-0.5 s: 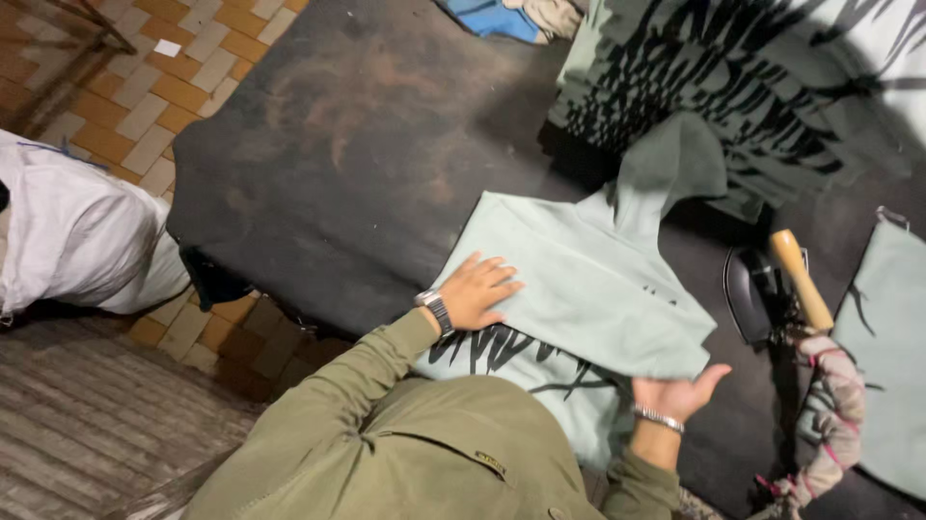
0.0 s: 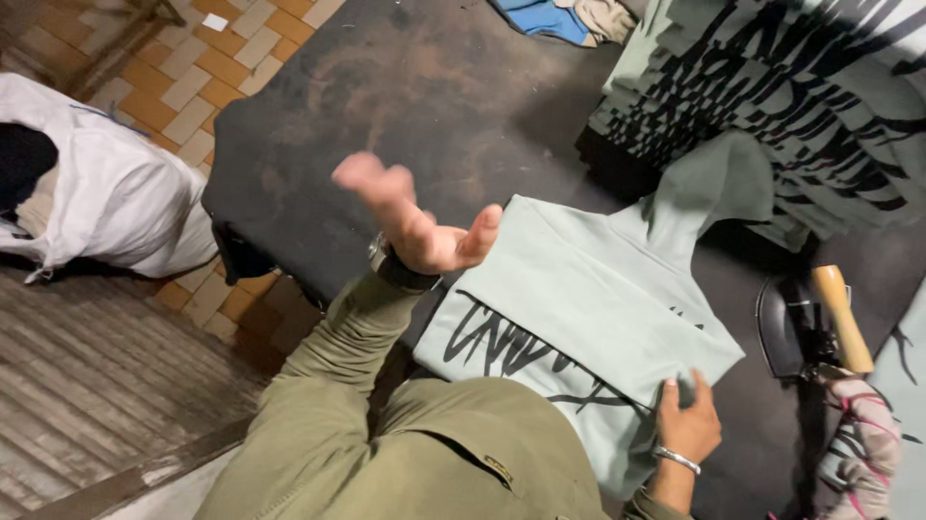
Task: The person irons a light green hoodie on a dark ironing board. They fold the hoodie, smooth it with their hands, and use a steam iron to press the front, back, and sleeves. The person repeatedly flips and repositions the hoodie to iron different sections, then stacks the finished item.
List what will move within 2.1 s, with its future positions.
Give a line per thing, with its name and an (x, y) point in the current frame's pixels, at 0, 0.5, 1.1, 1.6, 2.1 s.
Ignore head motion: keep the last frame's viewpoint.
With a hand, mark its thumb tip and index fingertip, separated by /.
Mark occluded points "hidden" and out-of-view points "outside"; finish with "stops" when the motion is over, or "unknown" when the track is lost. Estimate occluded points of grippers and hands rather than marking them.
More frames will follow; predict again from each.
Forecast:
light green hoodie with black lettering: (586, 325) (578, 317) (560, 292) (565, 289) (567, 298)
left hand: (481, 201)/(415, 212) (540, 449)/(569, 473) (509, 200)/(512, 192) (555, 280)/(558, 241) (549, 280)/(556, 240)
right hand: (668, 375)/(695, 366) (671, 377)/(679, 374) (673, 376)/(687, 367) (644, 189)/(661, 169) (592, 364)/(601, 362)

